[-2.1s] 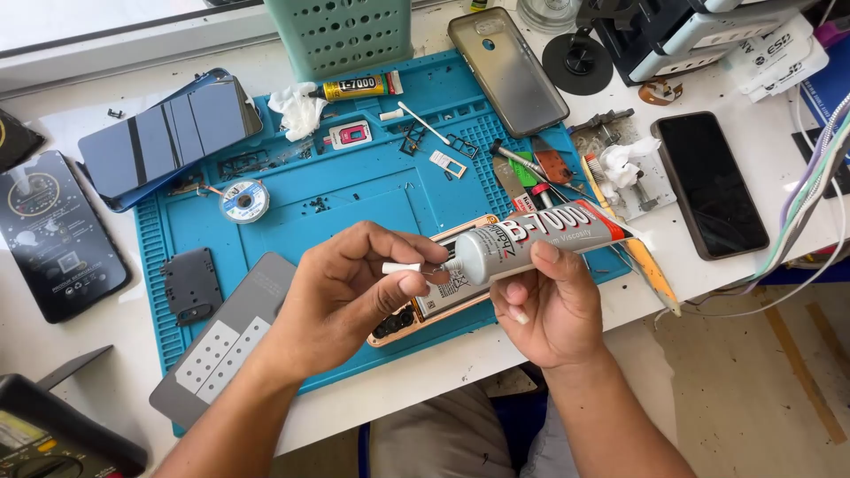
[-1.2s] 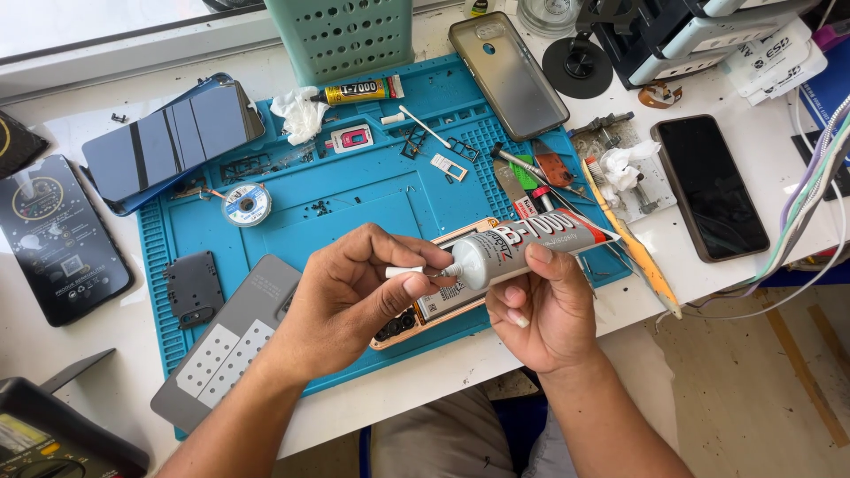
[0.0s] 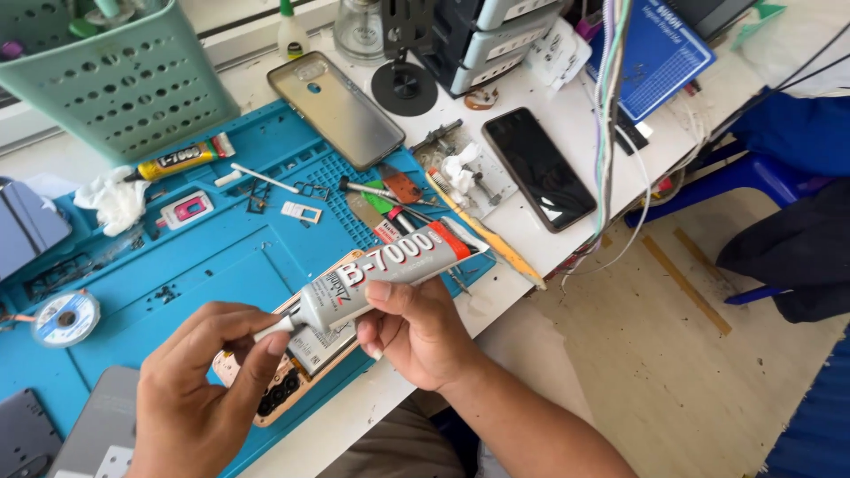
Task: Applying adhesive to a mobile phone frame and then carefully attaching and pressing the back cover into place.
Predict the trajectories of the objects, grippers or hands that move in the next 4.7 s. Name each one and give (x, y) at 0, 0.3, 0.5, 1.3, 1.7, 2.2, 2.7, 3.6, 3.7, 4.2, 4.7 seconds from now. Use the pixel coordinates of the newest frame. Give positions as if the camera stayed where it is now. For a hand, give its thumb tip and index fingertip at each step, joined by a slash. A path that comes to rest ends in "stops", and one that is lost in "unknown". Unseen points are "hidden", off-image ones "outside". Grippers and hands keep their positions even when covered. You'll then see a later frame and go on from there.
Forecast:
B-7000 glue tube: (382, 270) (386, 268) (384, 269) (397, 274) (389, 283) (391, 284) (401, 284) stops
white glue cap: (274, 329) (278, 332) (275, 332) (266, 338) (258, 343) (266, 342) (267, 341) (269, 339) (284, 335) (272, 344) hidden
left hand: (282, 340)/(277, 328) (290, 344)/(282, 323) (288, 337)/(282, 322) (234, 339)/(263, 338) (288, 350)/(248, 316) (287, 343)/(276, 327) (292, 342)/(292, 337) (236, 362)/(272, 325) (266, 341)/(292, 346) (292, 374)/(262, 310) (282, 360)/(287, 344)
right hand: (371, 287)/(372, 287) (370, 288)/(374, 288) (372, 287)/(371, 286) (376, 295)/(373, 287) (360, 310)/(360, 304) (359, 319)/(361, 305) (361, 319)/(363, 305) (370, 329)/(375, 270) (364, 335)/(369, 275) (369, 323)/(371, 276) (361, 325)/(368, 303)

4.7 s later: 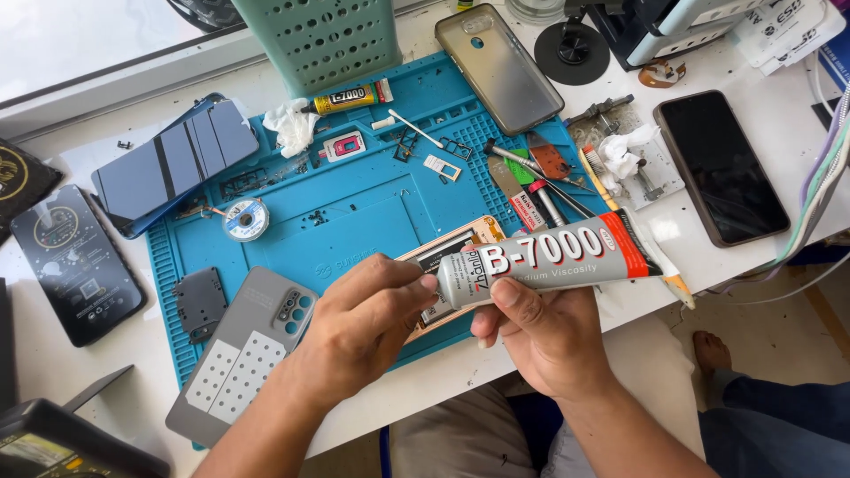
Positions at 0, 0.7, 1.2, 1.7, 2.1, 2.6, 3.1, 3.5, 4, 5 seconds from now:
B-7000 glue tube: (547, 260) (536, 261) (546, 267) (537, 258) (536, 259) (540, 262) (503, 256) (505, 257) (476, 228) (515, 60)
white glue cap: hidden hidden (420, 280) (423, 285) (425, 288) (428, 293) (390, 268) (391, 272) (375, 245) (449, 31)
left hand: (422, 300)/(432, 286) (418, 297)/(418, 274) (412, 292)/(426, 272) (423, 298)/(419, 275) (422, 295)/(428, 305) (434, 317)/(434, 300) (385, 270)/(398, 275) (397, 286)/(401, 266) (365, 253)/(382, 254) (323, 226)/(294, 195)
right hand: (500, 288)/(506, 268) (545, 270)/(487, 255) (584, 280)/(512, 235) (582, 247)/(495, 240) (565, 262)/(497, 246) (576, 251)/(499, 248) (592, 241)/(551, 237) (578, 236)/(580, 194) (497, 263)/(499, 172) (537, 87)/(558, 42)

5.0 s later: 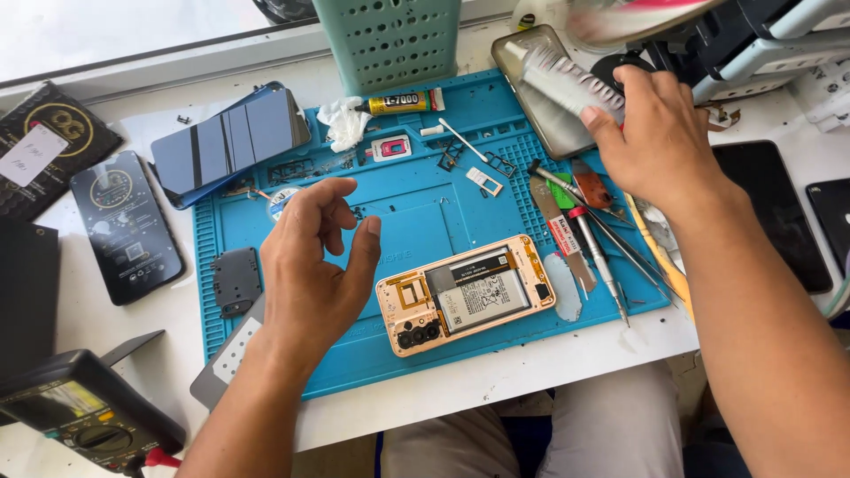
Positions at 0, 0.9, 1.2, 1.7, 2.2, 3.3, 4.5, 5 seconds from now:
B-7000 glue tube: (574, 85) (588, 96) stops
peach phone back cover: (228, 358) (305, 328) (314, 318) hidden (539, 245) (768, 273) (427, 306) (434, 303)
left hand: (373, 222)/(350, 189) (346, 324)/(302, 248) (347, 295)/(315, 227) (461, 282)/(425, 165) (442, 232)/(441, 209) (435, 227)/(439, 217) (371, 326)/(343, 322) (378, 317)/(356, 320)
right hand: (591, 114)/(618, 73) (621, 177)/(649, 118) (639, 186)/(663, 137) (588, 415)/(530, 226) (631, 249)/(512, 260) (792, 368)/(707, 229) (496, 328)/(449, 271) (495, 330)/(450, 273)

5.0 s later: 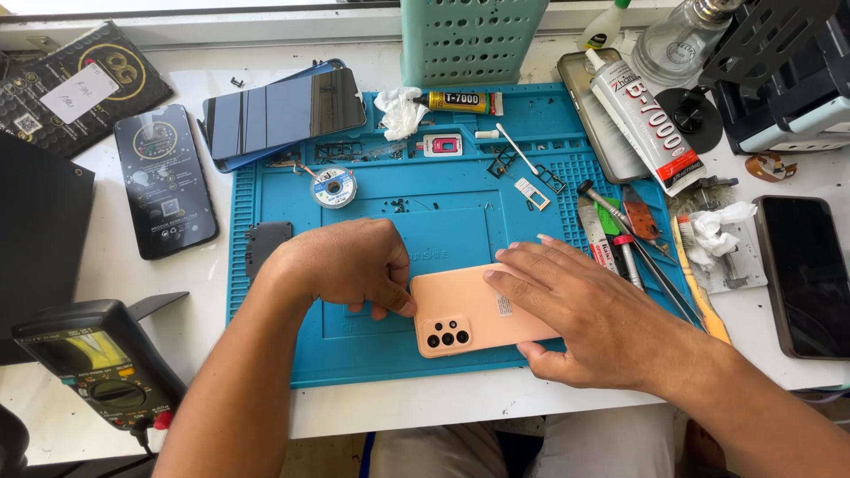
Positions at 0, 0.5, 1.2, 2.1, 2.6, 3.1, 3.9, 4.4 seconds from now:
peach phone back cover: (491, 308) (491, 309) (486, 309) (487, 309) (491, 309) (500, 308) (510, 320) (525, 319)
left hand: (409, 312)/(387, 312) (412, 313)/(397, 311) (416, 320)/(414, 271) (438, 358)/(425, 284) (436, 351)/(431, 289) (466, 354)/(468, 281) (508, 330)/(485, 311) (506, 333)/(481, 312)
right hand: (526, 343)/(491, 279) (524, 344)/(489, 279) (524, 341)/(489, 291) (526, 348)/(493, 297) (538, 327)/(499, 293) (533, 328)/(512, 274) (537, 343)/(565, 319) (564, 309)/(571, 326)

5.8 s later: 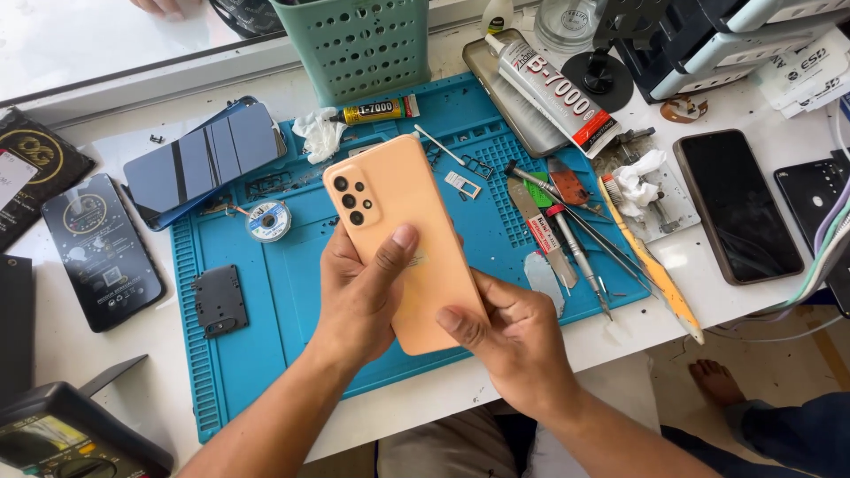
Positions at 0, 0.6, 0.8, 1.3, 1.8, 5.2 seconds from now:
peach phone back cover: (405, 246) (409, 249) (412, 251) (411, 254) (427, 246) (412, 234)
peach phone body: (408, 246) (412, 249) (415, 251) (414, 254) (427, 246) (414, 234)
left hand: (408, 232)/(410, 209) (414, 238)/(414, 210) (417, 236)/(415, 211) (437, 248)/(414, 219) (428, 241)/(434, 221) (440, 229)/(417, 228)
right hand: (441, 316)/(427, 271) (447, 341)/(431, 292) (450, 337)/(432, 289) (446, 340)/(419, 292) (472, 306)/(443, 271) unknown

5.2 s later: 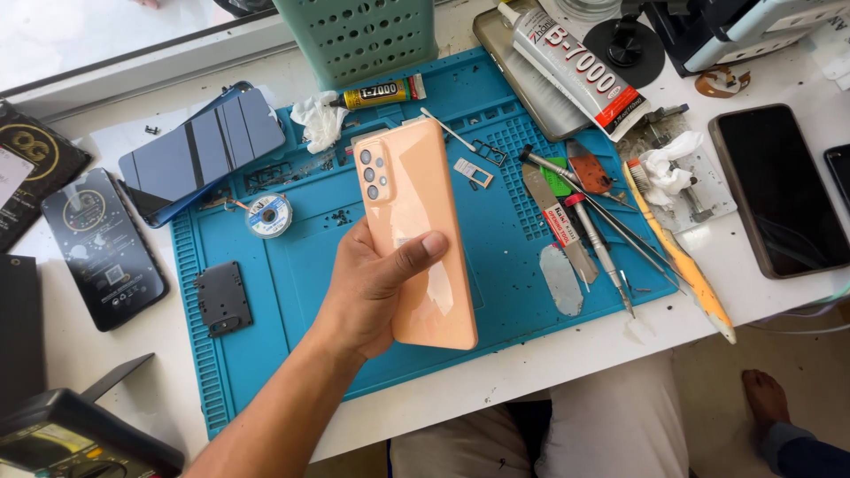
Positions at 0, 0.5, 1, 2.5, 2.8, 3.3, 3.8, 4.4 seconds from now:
left hand: (446, 231)/(422, 227) (434, 235)/(422, 203) (442, 242)/(426, 213) (443, 240)/(422, 206) (446, 239)/(424, 208) (449, 240)/(430, 216) (457, 245)/(438, 227) (454, 245)/(437, 226)

